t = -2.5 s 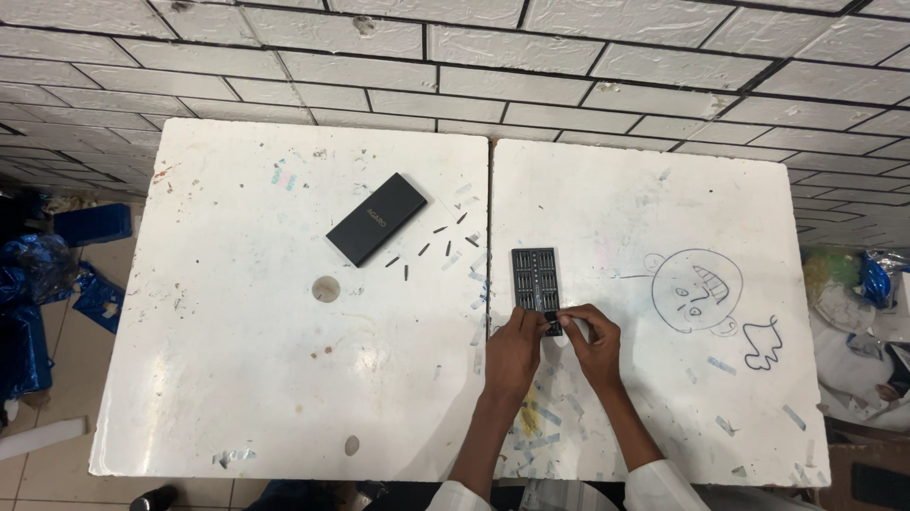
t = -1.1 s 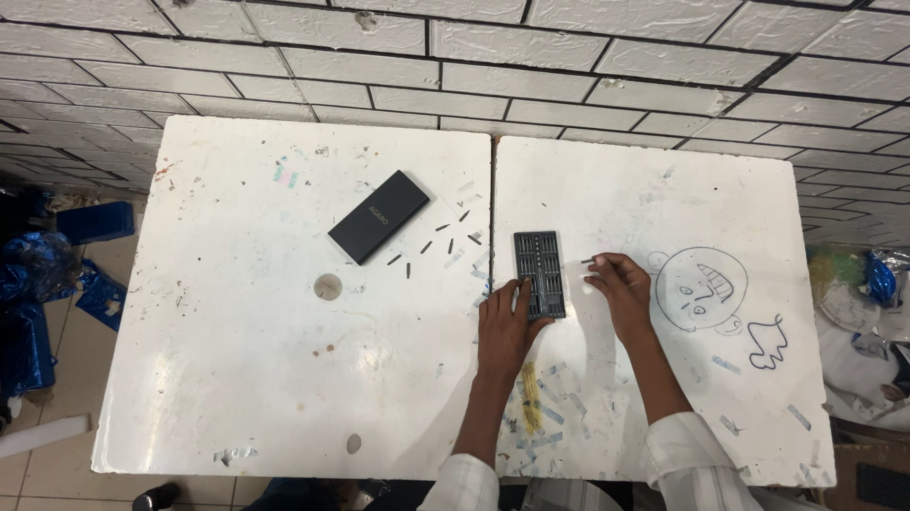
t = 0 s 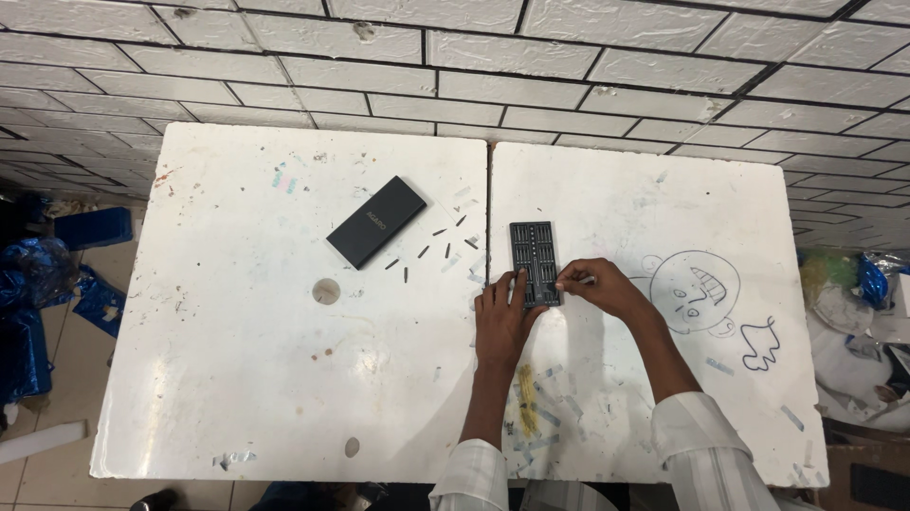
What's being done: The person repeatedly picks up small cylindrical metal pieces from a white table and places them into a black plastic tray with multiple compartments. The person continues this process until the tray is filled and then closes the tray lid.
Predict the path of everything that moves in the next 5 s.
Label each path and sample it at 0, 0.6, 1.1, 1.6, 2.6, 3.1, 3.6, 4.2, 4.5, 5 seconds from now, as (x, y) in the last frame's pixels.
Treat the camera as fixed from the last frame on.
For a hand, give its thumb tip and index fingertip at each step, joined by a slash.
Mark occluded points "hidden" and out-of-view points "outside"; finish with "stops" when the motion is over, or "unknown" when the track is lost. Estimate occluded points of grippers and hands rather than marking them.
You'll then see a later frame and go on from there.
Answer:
small metal screwdriver bit: (448, 250) (448, 250) (448, 250) (448, 250) (448, 250) (448, 251) (508, 273) (552, 287) (556, 289) (556, 296)
left hand: (546, 309)/(521, 271) (545, 309)/(521, 271) (546, 311)/(521, 273) (547, 309)/(522, 273) (450, 261)/(442, 253) (452, 251)/(447, 257) (508, 275)/(505, 274) (550, 295)/(545, 295) (551, 296)/(548, 295) (544, 304)/(539, 288)

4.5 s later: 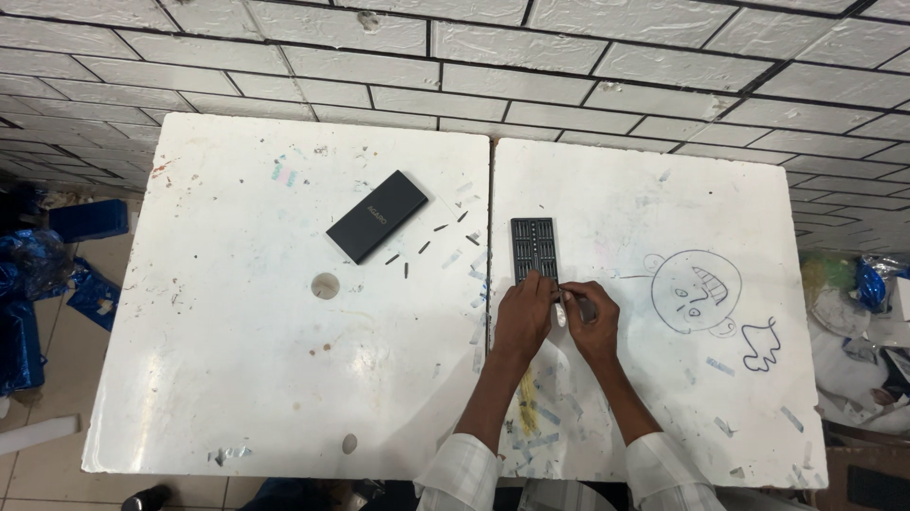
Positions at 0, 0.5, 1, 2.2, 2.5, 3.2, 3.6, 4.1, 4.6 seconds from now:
left hand: (552, 294)/(550, 292) (545, 301)/(540, 286) (537, 311)/(523, 284) (536, 307)/(513, 274) (536, 306)/(513, 275) (535, 306)/(514, 274) (534, 306)/(514, 274) (533, 306)/(514, 274) (519, 288)/(509, 272)
right hand: (567, 293)/(565, 286) (565, 294)/(565, 290) (565, 295)/(566, 293) (551, 285)/(553, 286) (548, 285)/(550, 286) (549, 296)/(552, 278) (545, 306)/(548, 285) stops

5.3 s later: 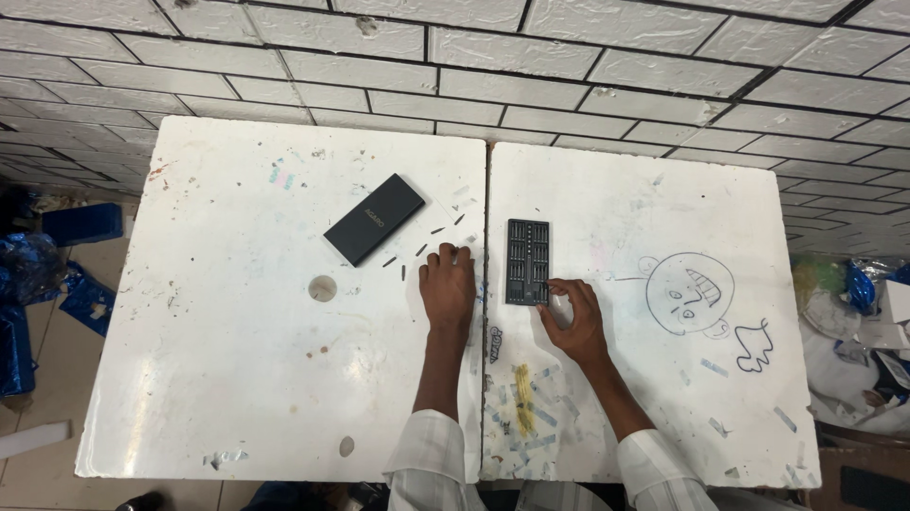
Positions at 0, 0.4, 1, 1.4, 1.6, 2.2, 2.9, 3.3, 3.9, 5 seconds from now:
small metal screwdriver bit: (468, 247) (477, 253) (491, 261) (499, 267) (522, 281) (543, 292) (551, 291) (551, 291) (536, 287) hidden
left hand: (465, 263)/(464, 257) (454, 262)/(449, 258) (443, 261)/(444, 261) (492, 269)/(493, 268) (516, 286)/(517, 272) (532, 293)/(534, 282) (526, 307)/(509, 278) unknown

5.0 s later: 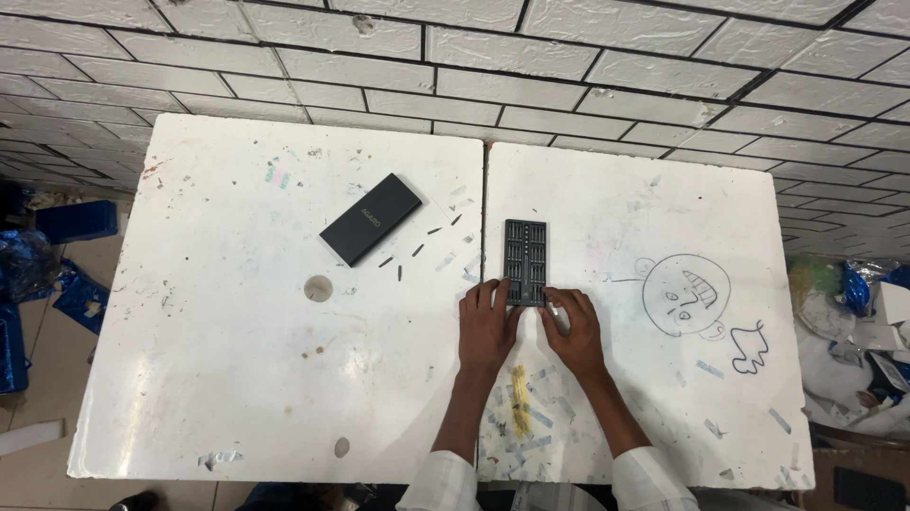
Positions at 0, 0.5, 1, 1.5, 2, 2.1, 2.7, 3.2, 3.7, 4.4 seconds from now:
small metal screwdriver bit: (400, 273) (400, 273) (400, 273) (401, 272) (455, 275) (468, 279) (546, 301) (549, 303) (559, 304) (558, 304)
left hand: (520, 307)/(506, 279) (483, 287)/(484, 280) (407, 281)/(392, 272) (398, 274)/(395, 277) (449, 281)/(451, 278) (462, 283)/(463, 279) (536, 297)/(534, 299) (547, 295)/(539, 300) (532, 287)/(533, 291) (533, 286)/(528, 283)

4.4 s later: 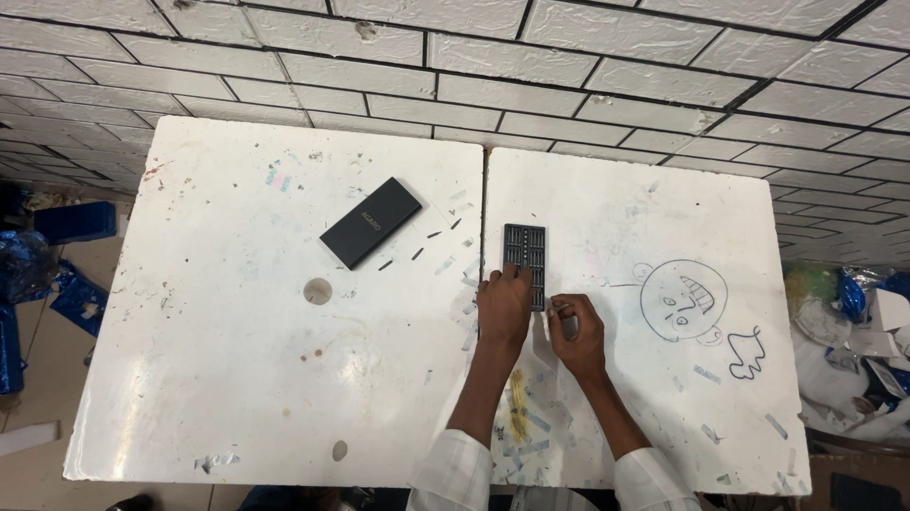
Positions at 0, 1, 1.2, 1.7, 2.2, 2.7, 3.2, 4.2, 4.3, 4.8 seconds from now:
small metal screwdriver bit: (417, 254) (417, 254) (417, 254) (417, 254) (433, 261) (470, 280) (503, 301) (521, 291) stops
left hand: (531, 290)/(525, 287) (510, 291)/(509, 285) (470, 275)/(469, 276) (417, 260)/(414, 259) (429, 264)/(426, 268) (464, 281)/(463, 279) (499, 305)/(494, 300) (500, 316)/(500, 297) stops
right hand: (552, 310)/(556, 298) (538, 317)/(543, 294) (538, 318)/(542, 296) (538, 317)/(542, 295) (538, 318)/(542, 295) (538, 317)/(542, 295) (543, 317)/(543, 304) (526, 294)/(525, 290) (526, 291)/(523, 288) (518, 298)/(521, 288)

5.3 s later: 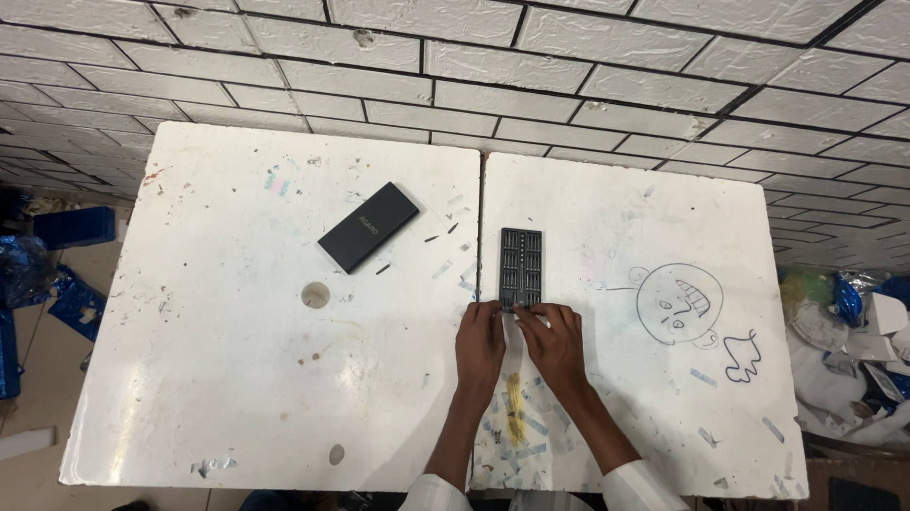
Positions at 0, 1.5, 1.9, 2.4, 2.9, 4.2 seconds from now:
small metal screwdriver bit: (382, 268) (415, 289) (468, 299) (504, 313) (520, 311) (515, 291)
left hand: (496, 317)/(498, 306) (426, 286)/(421, 287) (477, 297)/(475, 299) (501, 305)/(506, 312) (512, 315)/(511, 315) (509, 328)/(508, 305)
right hand: (520, 325)/(517, 305) (514, 326)/(517, 308) (506, 324)/(514, 317) (508, 322)/(514, 314) (526, 311)/(525, 306) (528, 301)/(514, 291)

